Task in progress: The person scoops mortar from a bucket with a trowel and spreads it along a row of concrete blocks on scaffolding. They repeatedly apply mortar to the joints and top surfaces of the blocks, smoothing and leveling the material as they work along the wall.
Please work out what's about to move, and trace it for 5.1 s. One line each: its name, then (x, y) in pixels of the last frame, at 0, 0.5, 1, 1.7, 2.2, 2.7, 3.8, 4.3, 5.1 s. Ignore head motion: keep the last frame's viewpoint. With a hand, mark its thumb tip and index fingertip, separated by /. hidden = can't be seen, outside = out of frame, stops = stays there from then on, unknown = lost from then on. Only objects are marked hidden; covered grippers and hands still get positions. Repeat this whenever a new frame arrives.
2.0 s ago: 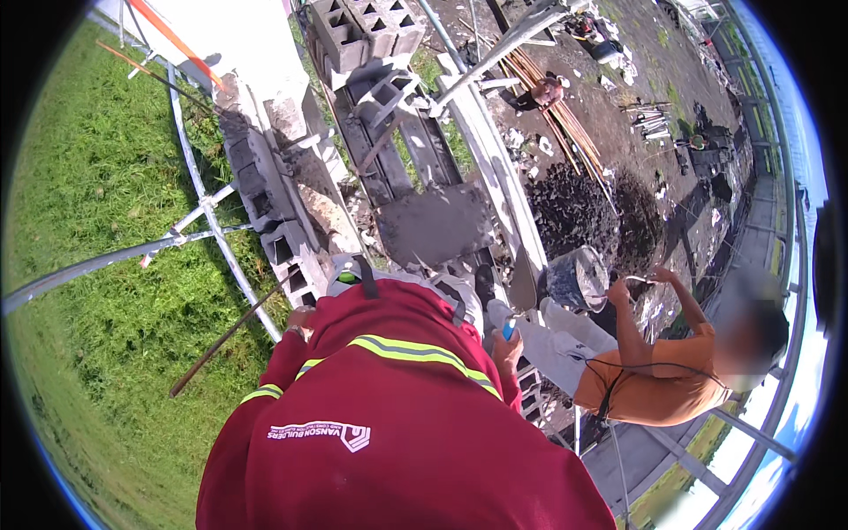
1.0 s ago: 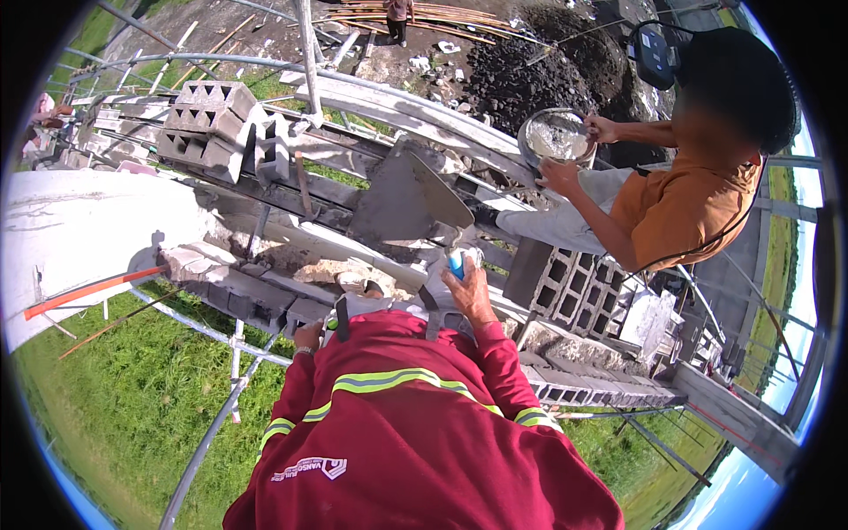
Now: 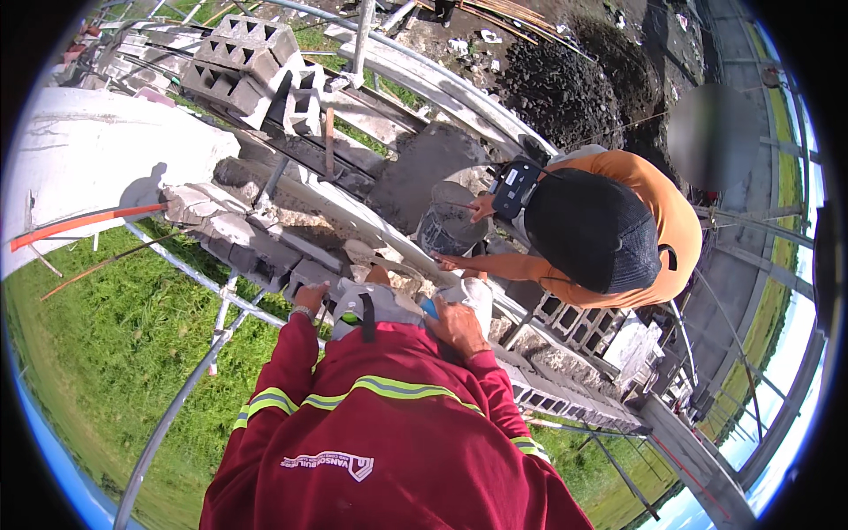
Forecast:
steel trowel with blue handle: (425, 303) (423, 291) (432, 287) (430, 291) (457, 265) (493, 204) (476, 206) (391, 229) (333, 238)
left hand: (325, 288)/(326, 288) (327, 274)/(326, 274) (332, 266)/(330, 272) (331, 275)/(330, 277) (337, 273)/(336, 272) (385, 280)/(360, 267) (400, 274)/(374, 270) (397, 267)/(375, 269) (388, 277)/(367, 281)
right hand: (428, 317)/(437, 301) (426, 307)/(435, 288) (432, 304)/(441, 283) (432, 306)/(441, 291) (455, 275)/(469, 266) (483, 216)/(486, 218) (474, 214)/(477, 214) (396, 237)/(398, 237) (353, 256)/(351, 253)

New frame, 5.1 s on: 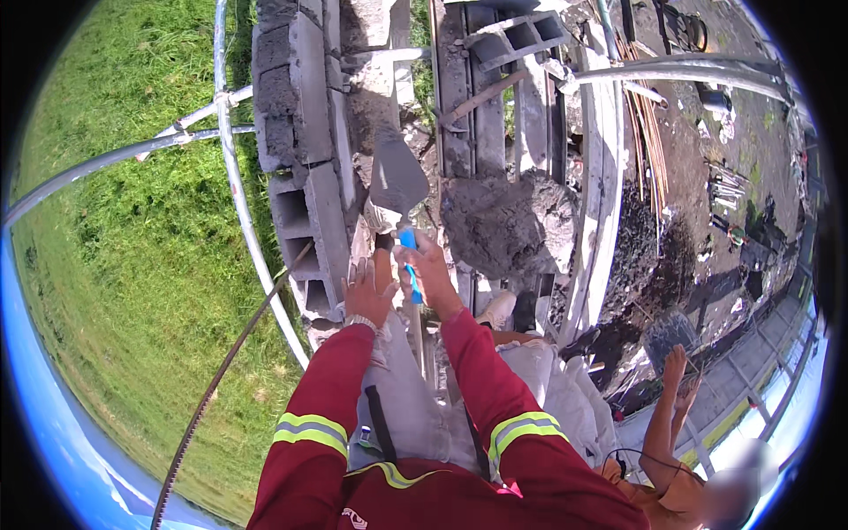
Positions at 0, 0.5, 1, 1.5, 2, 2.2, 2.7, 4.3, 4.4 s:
steel trowel with blue handle: (401, 203) (581, 259) (556, 244) (552, 283) (516, 279) (384, 268) (306, 260) (397, 230) (420, 226)
left hand: (393, 286)/(367, 263) (408, 341)/(384, 314) (394, 351)/(367, 330) (418, 349)/(394, 324) (419, 337)/(395, 315) (416, 337)/(390, 318) (409, 341)/(384, 323) (404, 348)/(380, 325) (403, 348)/(379, 325)
right hand: (401, 251)/(398, 241) (573, 276)/(577, 277) (552, 255)/(555, 250) (545, 299)/(551, 298) (524, 298)/(532, 296) (397, 284)/(404, 291) (328, 268)/(329, 282) (414, 270)/(418, 261) (436, 269)/(442, 261)

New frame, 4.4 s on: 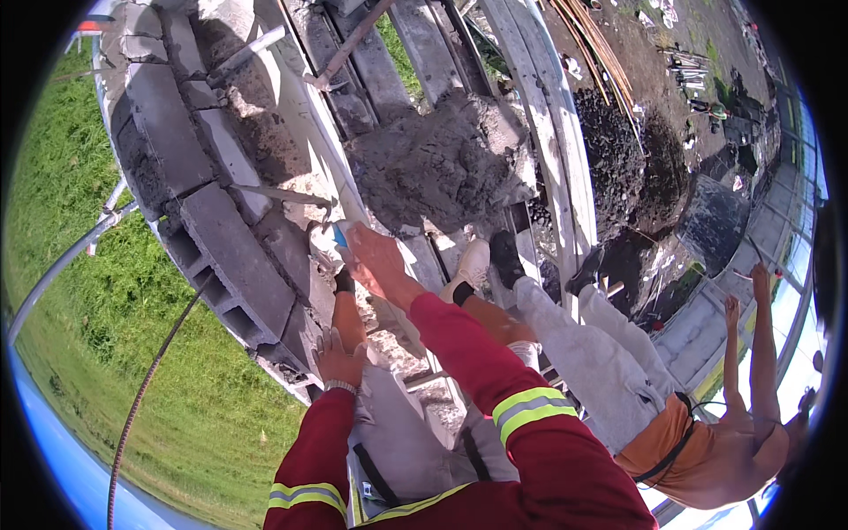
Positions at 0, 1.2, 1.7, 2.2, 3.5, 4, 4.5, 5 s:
steel trowel with blue handle: (311, 205) (522, 222) (266, 249) (214, 250) (479, 233) (458, 278) (181, 311) (192, 225)
left hand: (363, 347)/(332, 329) (381, 341)/(348, 325) (376, 335)/(345, 322) (369, 340)/(343, 328) (367, 349)/(334, 330) (366, 333)/(332, 316) (365, 342)/(335, 329) (362, 341)/(331, 327)
right hand: (348, 248)/(355, 236) (525, 239)/(530, 239) (284, 269)/(301, 264) (232, 301)/(239, 279) (465, 247)/(470, 252) (455, 307)/(460, 305) (196, 316)/(200, 334) (218, 261)/(225, 250)

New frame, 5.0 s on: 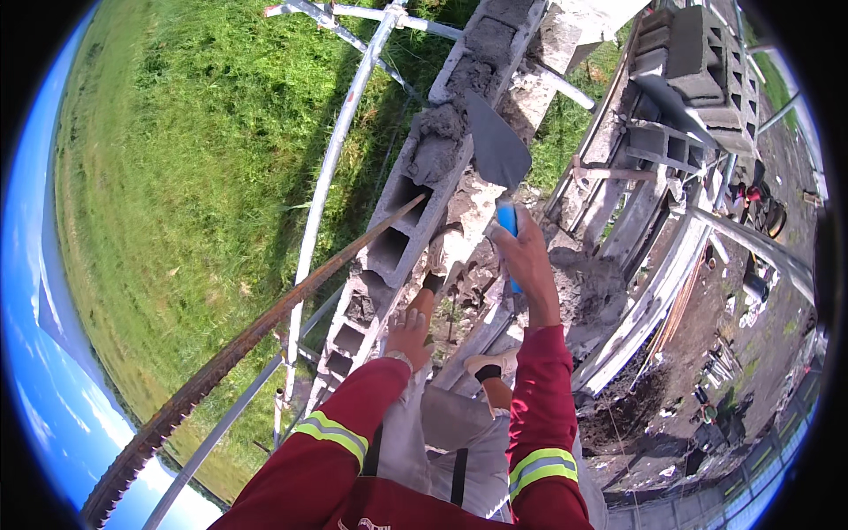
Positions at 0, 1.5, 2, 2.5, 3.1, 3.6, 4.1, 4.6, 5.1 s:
steel trowel with blue handle: (504, 179) (635, 309) (618, 308) (588, 321) (610, 366) (556, 333) (394, 250) (564, 349) (551, 325)
left hand: (433, 344)/(419, 312) (412, 339)/(398, 304) (426, 348)/(406, 313) (435, 347)/(421, 311) (440, 359)/(426, 326) (452, 357)/(436, 327) (432, 361)/(419, 334) (419, 356)/(405, 322) (424, 373)/(410, 344)
right hand: (495, 226)/(497, 221) (624, 329)/(630, 326) (622, 329)/(626, 321) (583, 332)/(584, 329) (604, 383)/(605, 381) (560, 359)/(566, 358) (399, 259)/(390, 280) (549, 373)/(546, 375) (542, 329)/(540, 330)

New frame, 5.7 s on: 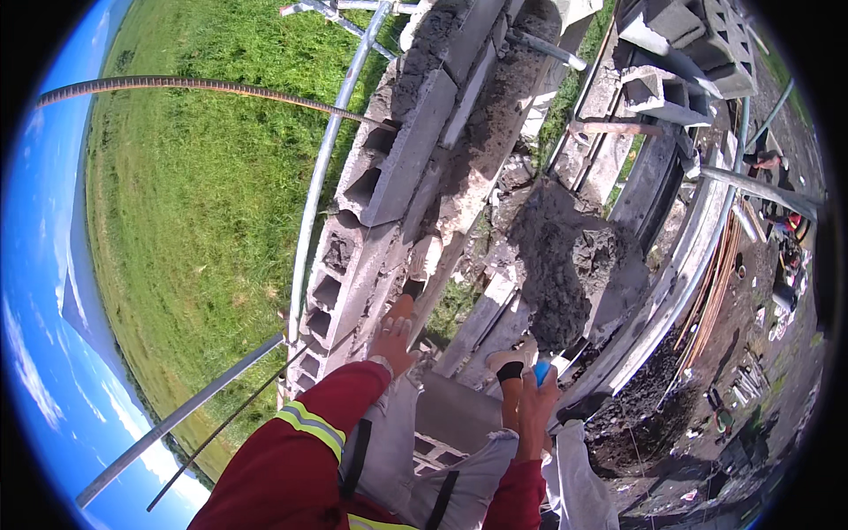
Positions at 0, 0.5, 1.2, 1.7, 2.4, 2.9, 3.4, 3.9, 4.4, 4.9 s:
steel trowel with blue handle: (546, 352) (355, 174) (560, 332) (554, 320) (357, 259) (428, 292) (618, 289) (584, 322) (547, 284) (357, 166)
left hand: (417, 354)/(406, 321) (395, 347)/(384, 318) (397, 370)/(389, 337) (402, 359)/(396, 324) (395, 335)/(387, 314) (392, 348)/(387, 315) (403, 372)/(391, 338) (413, 365)/(400, 331) (441, 356)/(424, 326) (437, 357)/(420, 329)
right hand: (525, 369)/(533, 363) (364, 191)/(346, 197) (545, 334)/(546, 339) (539, 323)/(542, 328) (350, 284)/(351, 295) (442, 331)/(439, 339) (606, 309)/(611, 309) (575, 339)/(577, 342) (562, 304)/(569, 299) (393, 155)/(391, 149)

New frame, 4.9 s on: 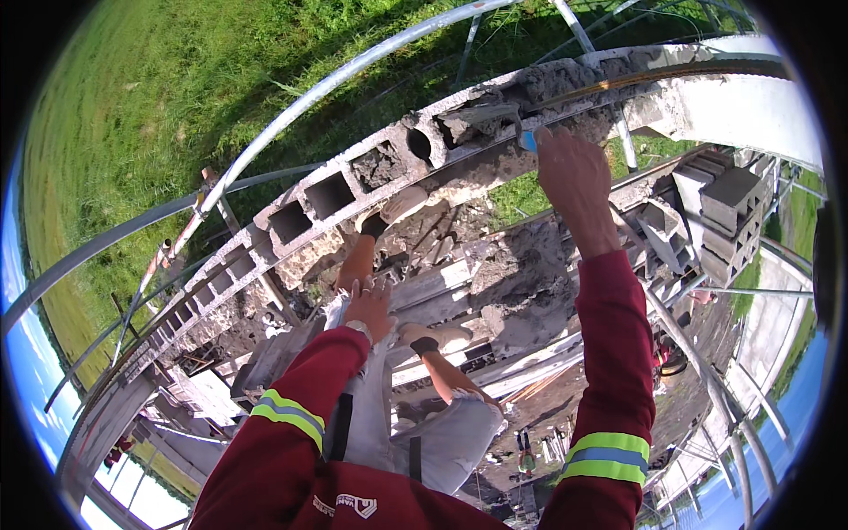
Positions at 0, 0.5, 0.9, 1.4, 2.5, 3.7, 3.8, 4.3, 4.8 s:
steel trowel with blue handle: (504, 123) (521, 177) (482, 154) (503, 302) (531, 374) (498, 172) (520, 163) (460, 160) (508, 150)
left hand: (394, 317)/(387, 281) (377, 316)/(376, 278) (369, 306)/(373, 268) (353, 302)/(363, 264) (387, 307)/(387, 267) (388, 307)/(384, 267) stops
right hand: (552, 153)/(551, 146) (487, 225)/(503, 223) (467, 210)/(474, 207) (479, 326)/(484, 329) (515, 386)/(514, 389) (506, 226)/(518, 225) (525, 219)/(537, 219) (474, 218)/(488, 214) (502, 210)/(518, 206)

